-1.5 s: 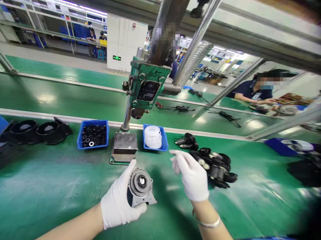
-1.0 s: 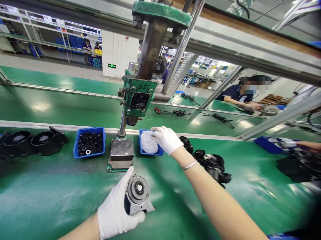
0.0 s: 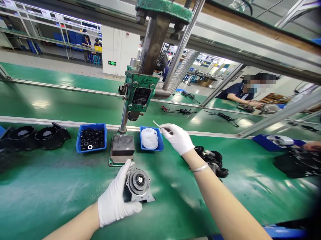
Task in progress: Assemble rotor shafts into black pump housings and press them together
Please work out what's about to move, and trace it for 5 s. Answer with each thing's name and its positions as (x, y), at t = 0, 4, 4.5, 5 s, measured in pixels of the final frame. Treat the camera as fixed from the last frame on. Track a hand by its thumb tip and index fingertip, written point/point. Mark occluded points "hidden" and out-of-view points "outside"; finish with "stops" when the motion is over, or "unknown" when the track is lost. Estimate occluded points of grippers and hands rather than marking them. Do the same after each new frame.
black pump housing with fitted rotor: (138, 185) (130, 188) stops
black round pump cover: hidden (168, 199) (163, 190) (141, 177)
left hand: (140, 207)/(127, 161) (131, 198)/(122, 164) (126, 204)/(124, 163) (135, 213)/(133, 167)
right hand: (162, 131)/(159, 129) (170, 184)/(172, 183) (162, 195)/(160, 176) (138, 178)/(136, 166)

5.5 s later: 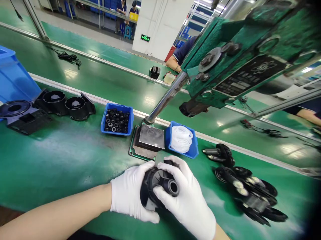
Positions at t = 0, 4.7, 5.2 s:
black pump housing with fitted rotor: (151, 189) outside hidden
black round pump cover: (165, 185) outside hidden
left hand: (158, 221)/(158, 165) (180, 219)/(185, 201) unknown
right hand: (158, 185)/(159, 168) outside (293, 210)/(302, 213)

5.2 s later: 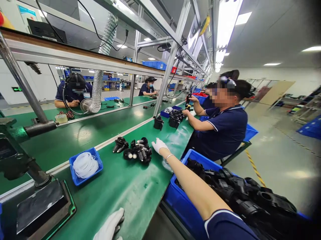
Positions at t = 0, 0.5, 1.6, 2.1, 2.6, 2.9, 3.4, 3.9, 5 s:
rotor shaft with black impeller: hidden hidden hidden hidden (69, 237) (59, 230) (64, 219) (64, 222) (65, 223)
right hand: (152, 142)/(154, 139) (130, 141)/(130, 137) (107, 142)/(109, 142) unknown

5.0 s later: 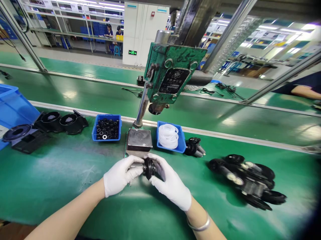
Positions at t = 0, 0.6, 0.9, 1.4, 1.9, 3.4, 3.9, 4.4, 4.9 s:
rotor shaft with black impeller: (147, 168) (145, 164) (144, 164) (147, 174) (143, 183) (165, 163) (164, 163) stops
small black shaft cap: hidden hidden hidden hidden hidden (139, 147) (140, 157) hidden hidden
left hand: (142, 168)/(143, 165) (141, 163)/(141, 161) (139, 159)/(139, 161) (144, 170)/(142, 173) (138, 181)/(138, 177) (138, 148)/(141, 146) (140, 152)/(143, 152) (149, 161)/(146, 160) (150, 169)/(147, 164)
right hand: (150, 177)/(149, 156) (150, 172)/(145, 154) (153, 170)/(151, 154) (150, 184)/(150, 173) (146, 189)/(146, 183) (168, 171)/(173, 160) (165, 169)/(171, 160) stops

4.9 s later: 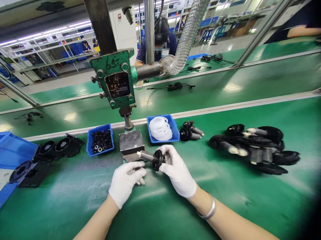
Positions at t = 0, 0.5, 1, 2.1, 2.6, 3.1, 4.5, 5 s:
rotor shaft with black impeller: (155, 159) (155, 160) (158, 155) (156, 158) (155, 158) (156, 159) (151, 166) (151, 166)
small dark washer: hidden (139, 166) (140, 163) (132, 167) (135, 164) (135, 162) hidden hidden
left hand: (146, 169)/(144, 165) (140, 162)/(140, 160) (137, 163)/(140, 156) (130, 153)/(135, 161) (129, 154)/(137, 155) (132, 157)/(137, 154) (134, 163)/(132, 147) (135, 178)/(130, 147)
right hand: (157, 166)/(162, 154) (158, 167)/(162, 155) (163, 160)/(166, 151) (161, 163)/(162, 152) (161, 163)/(162, 152) (161, 164)/(162, 153) (155, 172)/(161, 164) (153, 169)/(157, 159)

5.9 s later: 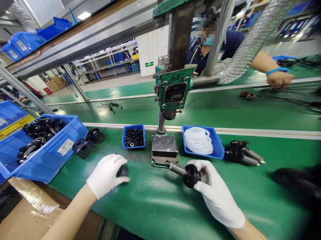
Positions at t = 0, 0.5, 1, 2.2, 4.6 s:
rotor shaft with black impeller: (187, 175) (193, 178) (201, 180) (185, 213) (181, 187)
small black shaft cap: (168, 164) (172, 168) (177, 167) hidden hidden
black pump housing: (120, 171) (128, 174) (146, 182) (162, 202) (182, 197)
left hand: (127, 179)/(126, 163) (132, 180)/(132, 166) (153, 184)/(150, 183) (156, 196)/(163, 190) (187, 217)/(171, 163)
right hand: (191, 179)/(195, 170) (197, 189)/(205, 177) (206, 190)/(218, 179) (185, 224)/(190, 212) (230, 198)/(213, 187)

